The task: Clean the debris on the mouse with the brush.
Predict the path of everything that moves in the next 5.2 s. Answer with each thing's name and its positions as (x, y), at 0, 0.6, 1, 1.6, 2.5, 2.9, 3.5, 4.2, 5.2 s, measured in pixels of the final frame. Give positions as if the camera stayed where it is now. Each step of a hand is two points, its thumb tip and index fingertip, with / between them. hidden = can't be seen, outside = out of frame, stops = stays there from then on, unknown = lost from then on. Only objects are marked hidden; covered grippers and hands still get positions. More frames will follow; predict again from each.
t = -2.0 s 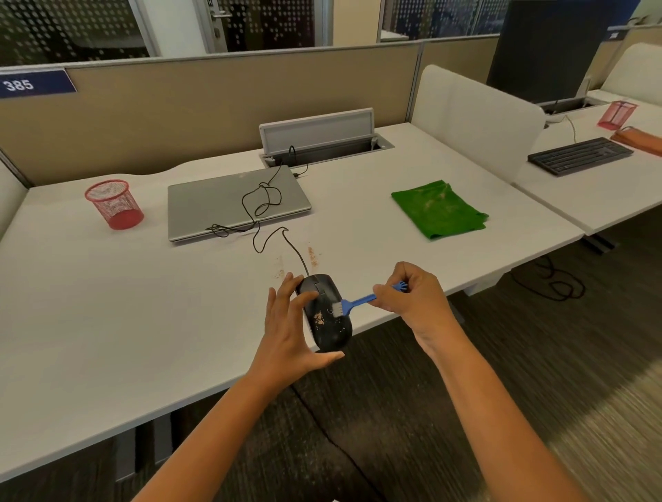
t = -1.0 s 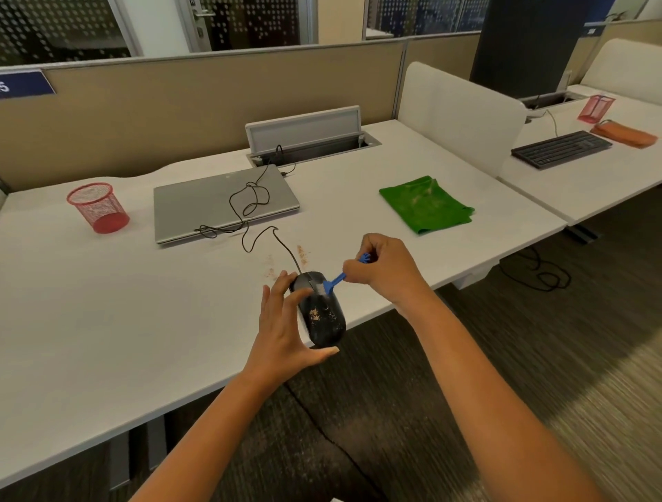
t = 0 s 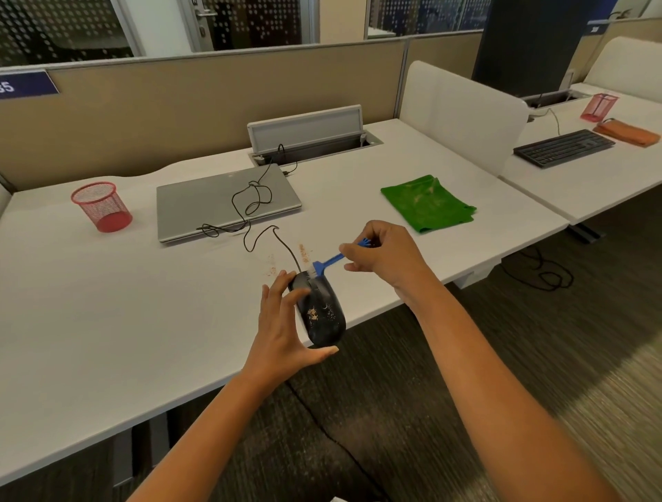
black wired mouse: (319, 308) (320, 307) (320, 309) (323, 299) (322, 288) (323, 285) (325, 288) (326, 290) (303, 292)
small blue brush: (338, 257) (348, 266) (348, 260) (353, 271) (370, 275) (370, 283) (347, 294) (355, 302) (372, 300)
left hand: (341, 345)/(311, 283) (342, 344)/(312, 282) (343, 345)/(313, 285) (345, 336)/(315, 276) (347, 322)/(311, 266) (347, 319)/(312, 263) (348, 321)/(316, 269) (347, 327)/(316, 269) (324, 329)/(293, 270)
right hand: (339, 250)/(356, 252) (345, 256)/(364, 255) (349, 251)/(368, 255) (356, 257)/(378, 261) (379, 267)/(401, 273) (379, 275)/(400, 279) (345, 288)/(364, 290) (357, 298)/(374, 299) (372, 288)/(394, 294)

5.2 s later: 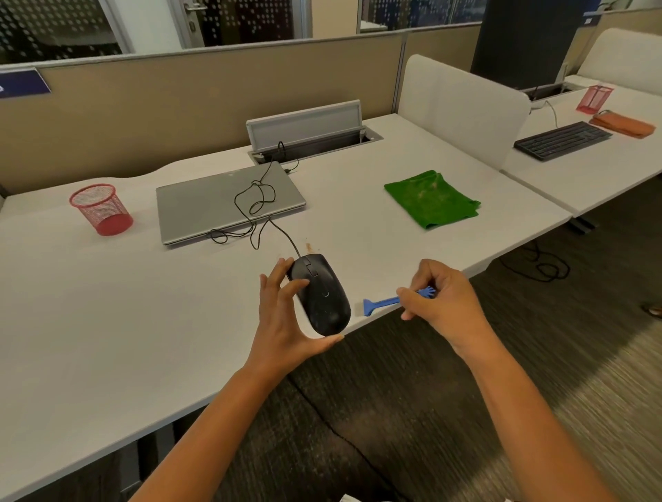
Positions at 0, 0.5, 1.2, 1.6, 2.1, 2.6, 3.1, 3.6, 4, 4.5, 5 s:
black wired mouse: (322, 294) (325, 295) (323, 298) (323, 300) (321, 298) (322, 302) (322, 302) (319, 301) (325, 307) (322, 303) (302, 288)
small blue brush: (394, 300) (388, 293) (376, 296) (375, 294) (370, 300) (365, 314) (371, 294) (372, 313) (358, 274) (357, 274) (349, 306)
left hand: (344, 331)/(312, 271) (349, 332)/(314, 273) (347, 335)/(314, 276) (345, 338)/(315, 280) (345, 333)/(312, 278) (346, 337)/(314, 283) (346, 338)/(315, 285) (345, 336)/(312, 283) (344, 344)/(321, 288) (339, 341)/(317, 284) (327, 322)/(291, 266)
right hand: (393, 288)/(417, 293) (392, 285)/(415, 292) (380, 286)/(402, 294) (378, 286)/(401, 294) (373, 290)/(393, 299) (369, 300)/(391, 306) (376, 287)/(396, 295) (375, 297)/(398, 300) (359, 267)/(383, 271) (360, 266)/(386, 270) (349, 292)/(376, 293)

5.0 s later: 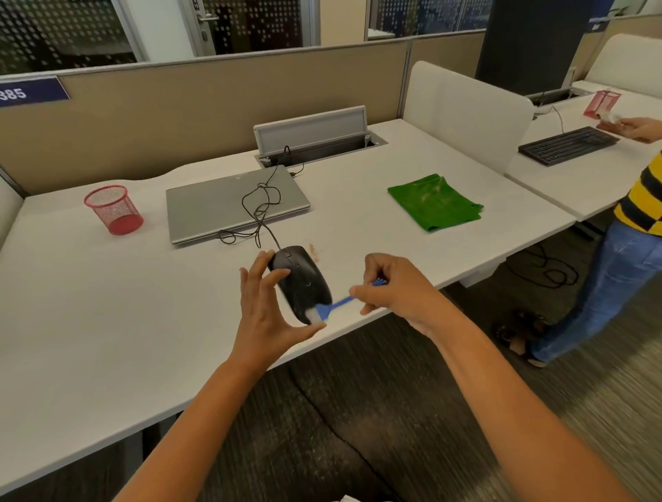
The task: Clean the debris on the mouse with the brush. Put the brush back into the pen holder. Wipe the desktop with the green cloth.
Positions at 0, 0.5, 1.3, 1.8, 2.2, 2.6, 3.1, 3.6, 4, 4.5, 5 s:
black wired mouse: (302, 285) (299, 288) (301, 291) (222, 278) (180, 295) (195, 307) (189, 300) stops
small blue brush: (345, 300) (362, 303) (357, 271) (359, 259) (309, 252) (233, 246) (139, 201) (103, 203) stops
left hand: (326, 318)/(291, 263) (324, 323)/(288, 264) (327, 328)/(293, 269) (252, 304)/(205, 260) (206, 316)/(162, 279) (210, 328)/(181, 288) (178, 312)/(146, 281) (160, 304)/(138, 283) (180, 251)/(152, 232) (281, 239)/(259, 218) (291, 249)/(270, 234)
right hand: (347, 288)/(372, 288) (360, 296)/(386, 291) (365, 261)/(384, 270) (370, 252)/(383, 263) (318, 245)/(322, 251) (237, 239)/(240, 243) (135, 193)/(144, 197) (126, 184)/(135, 195) (189, 227)/(190, 212) (318, 215)/(321, 195) (419, 221)/(422, 216)

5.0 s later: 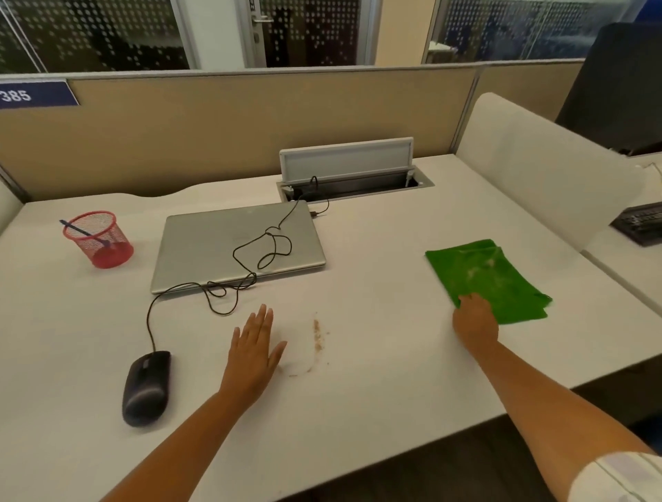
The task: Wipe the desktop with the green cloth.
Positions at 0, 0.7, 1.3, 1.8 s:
green cloth: (486, 281) (390, 317) (319, 350) (330, 332)
left hand: (285, 343)/(265, 308) (237, 346)/(223, 314) (239, 365)/(225, 331) (245, 370)/(223, 340)
right hand: (461, 309)/(466, 301) (351, 319)/(357, 306) (248, 384)/(261, 354) (285, 368)/(282, 337)

